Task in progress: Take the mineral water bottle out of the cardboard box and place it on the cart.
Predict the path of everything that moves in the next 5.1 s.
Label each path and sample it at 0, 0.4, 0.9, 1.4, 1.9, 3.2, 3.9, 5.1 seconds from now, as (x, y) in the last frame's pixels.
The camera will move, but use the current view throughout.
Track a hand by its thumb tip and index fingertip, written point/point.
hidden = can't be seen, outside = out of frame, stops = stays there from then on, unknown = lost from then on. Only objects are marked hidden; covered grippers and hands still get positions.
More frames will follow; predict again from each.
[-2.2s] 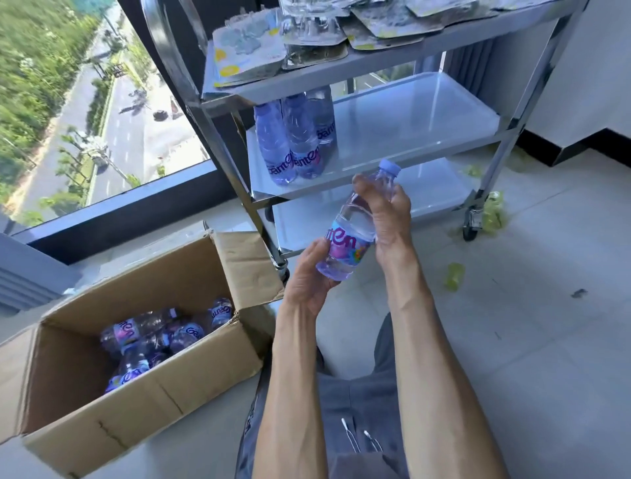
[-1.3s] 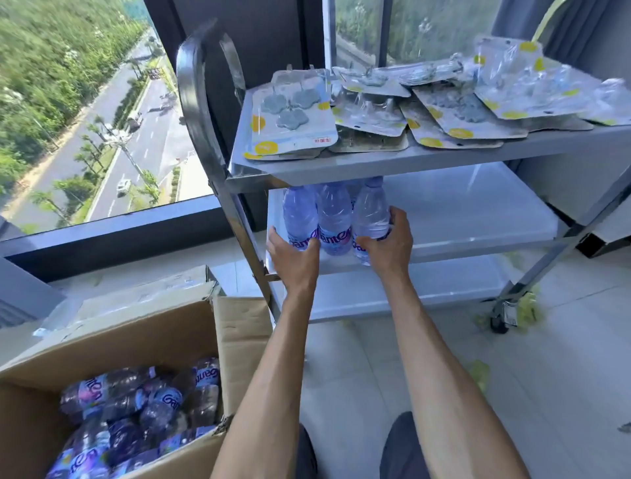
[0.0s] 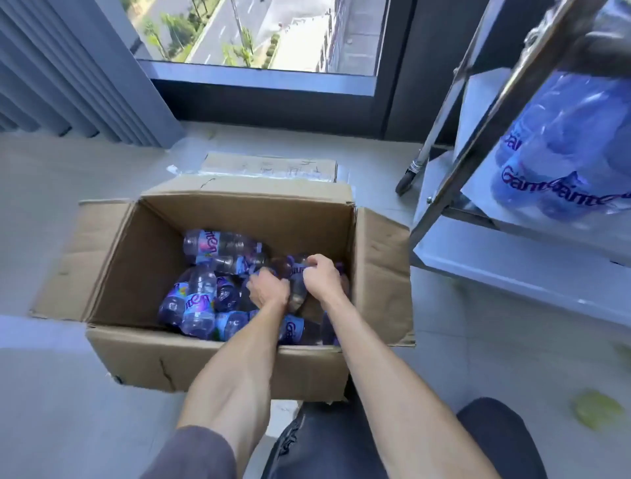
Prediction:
clear water bottle with blue cap: (270, 278) (274, 272) (289, 280) (367, 289) (623, 310) outside outside outside
clear water bottle with blue cap: (299, 331) (299, 331) (299, 331) hidden hidden hidden hidden (274, 315)
clear water bottle with blue cap: hidden (339, 319) (339, 319) (339, 319) (339, 319) (339, 319) (339, 319) (319, 279)
left hand: (281, 281)/(272, 276) (270, 289)/(254, 273) (282, 264)/(282, 275) (354, 313)/(364, 302) (621, 395)/(574, 335) (622, 182)/(525, 135) (324, 235)/(324, 225) (288, 322)/(266, 322)
right hand: (312, 275)/(308, 263) (319, 291)/(323, 294) (312, 259)/(309, 248) (451, 242)/(446, 233) (619, 313)/(615, 285) outside (439, 229)/(432, 211) (301, 294)/(317, 305)

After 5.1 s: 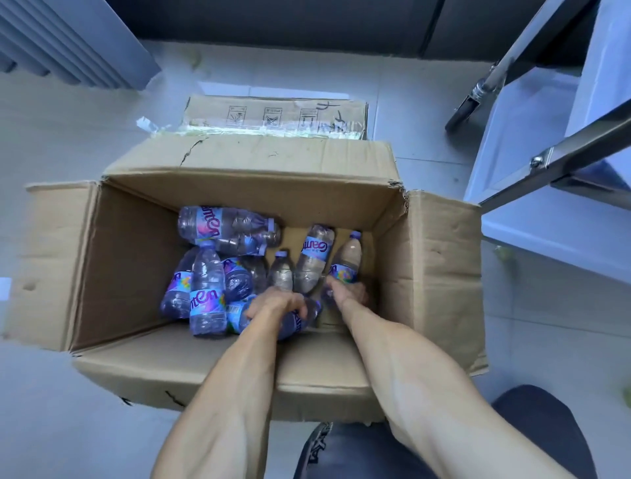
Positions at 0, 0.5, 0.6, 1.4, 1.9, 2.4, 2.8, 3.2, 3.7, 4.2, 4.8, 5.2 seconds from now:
clear water bottle with blue cap: (294, 318) (320, 286) (313, 288) outside outside outside hidden hidden hidden hidden hidden hidden
clear water bottle with blue cap: (345, 265) (351, 271) (354, 285) outside outside outside outside outside outside stops
left hand: (311, 321)/(284, 314) (329, 268)/(318, 285) (321, 273)/(314, 283) outside outside outside outside outside outside (337, 297)/(328, 273) (223, 273)/(195, 286) (233, 273)/(200, 286)
right hand: (323, 281)/(341, 290) (344, 259)/(350, 273) (343, 276)/(345, 285) outside outside outside outside outside outside (506, 266)/(487, 249) (316, 269)/(318, 266) (299, 249)/(301, 243)

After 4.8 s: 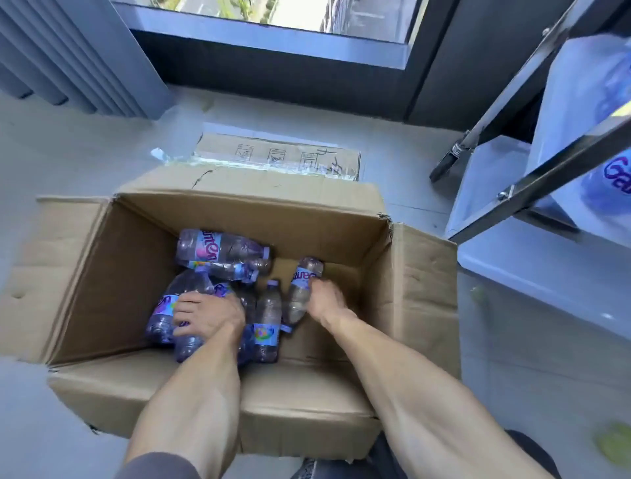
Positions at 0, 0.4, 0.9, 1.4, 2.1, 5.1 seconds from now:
clear water bottle with blue cap: (192, 316) (197, 314) (202, 312) (285, 275) outside outside
clear water bottle with blue cap: (303, 286) (304, 276) (324, 319) (330, 284) hidden outside
left hand: (215, 296)/(184, 308) (223, 298)/(188, 309) (202, 305)/(183, 309) (284, 255)/(268, 271) outside outside
right hand: (307, 298)/(308, 295) (290, 279)/(291, 273) (326, 311)/(325, 308) (313, 293)/(352, 285) outside outside

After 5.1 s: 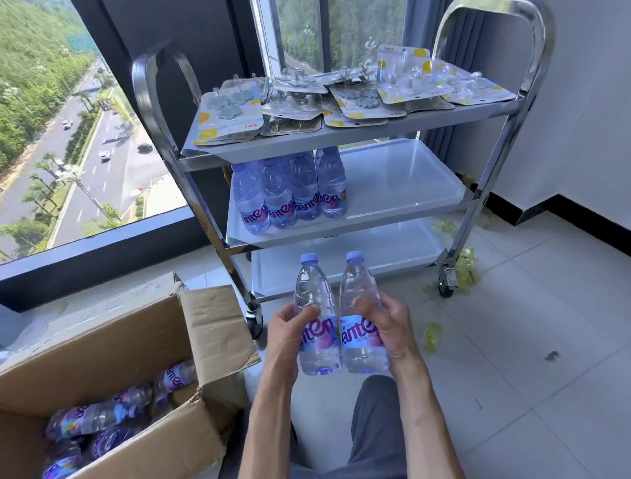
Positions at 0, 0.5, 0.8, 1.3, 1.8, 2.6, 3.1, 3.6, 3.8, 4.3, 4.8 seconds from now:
clear water bottle with blue cap: (332, 184) (332, 184) (332, 184) (332, 184) (332, 182) (339, 170) hidden hidden hidden hidden hidden
clear water bottle with blue cap: (317, 316) (365, 185) (373, 165) (364, 170) stops
clear water bottle with blue cap: (361, 314) (407, 187) (416, 168) (394, 166) (393, 168) (369, 179) (337, 181) (331, 184) stops
left hand: (325, 311)/(316, 311) (378, 198)/(364, 191) (383, 170)/(370, 170) (372, 174)/(351, 171) (340, 202)/(327, 205) (325, 203)/(326, 204) (297, 216)/(258, 223) (299, 211)/(243, 213) stops
right hand: (351, 303)/(354, 297) (389, 195)/(413, 182) (402, 175)/(424, 162) (386, 173)/(395, 160) (379, 171)/(396, 156) (357, 188)/(370, 182) (330, 188)/(339, 172) (326, 201)/(335, 185) (325, 199)/(333, 181) (333, 178)/(327, 178) (362, 194)/(375, 186)

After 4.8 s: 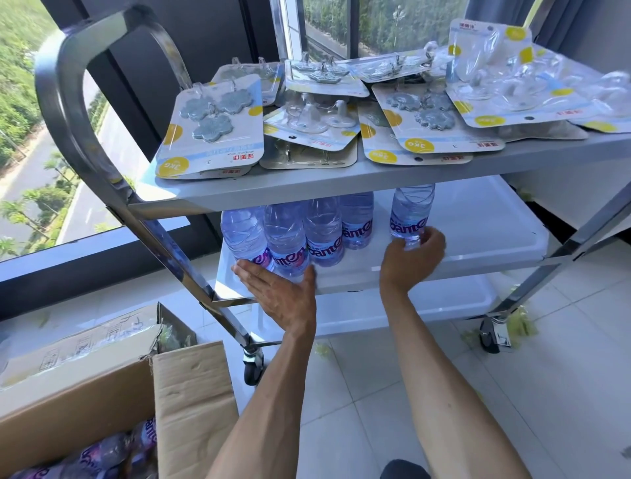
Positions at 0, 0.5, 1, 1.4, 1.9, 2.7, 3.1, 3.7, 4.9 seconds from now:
clear water bottle with blue cap: (411, 214) (400, 221) (360, 231) (361, 229) stops
clear water bottle with blue cap: hidden hidden hidden hidden outside outside outside outside (220, 476)
clear water bottle with blue cap: hidden (148, 433) (148, 433) (148, 433) (148, 433) (148, 433) (146, 428) (161, 464) outside
left hand: (312, 258)/(241, 259) (312, 260)/(240, 261) (311, 260)/(240, 260) (312, 260)/(240, 261) (249, 312)/(229, 292) outside outside outside outside
right hand: (404, 241)/(423, 230) (375, 235)/(415, 229) (341, 255)/(369, 232) (342, 252)/(369, 225) (321, 306)/(322, 293) (114, 428)/(117, 417) (131, 441)/(140, 420) (139, 458)/(150, 437) outside

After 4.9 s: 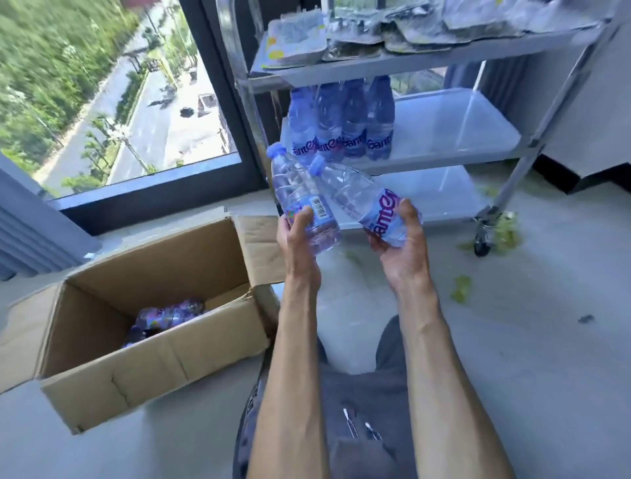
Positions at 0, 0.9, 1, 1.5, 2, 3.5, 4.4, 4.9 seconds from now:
clear water bottle with blue cap: (304, 200) (308, 219) (312, 221) (319, 228) (334, 220) (397, 135) (416, 124) (406, 119)
clear water bottle with blue cap: (365, 201) (375, 207) (382, 211) (397, 215) (402, 195) (428, 72) (428, 72) hidden
left hand: (313, 211)/(310, 210) (303, 203)/(323, 211) (304, 195)/(326, 211) (306, 206)/(332, 217) (342, 206)/(335, 208) (416, 130)/(402, 119) (378, 161)/(349, 162) (377, 163)/(349, 162)
right hand: (398, 202)/(391, 201) (377, 218)/(350, 216) (389, 209)/(355, 219) (404, 203)/(381, 216) (386, 193)/(392, 199) (406, 151)/(402, 130) (406, 137)/(418, 133) (394, 126)/(413, 109)

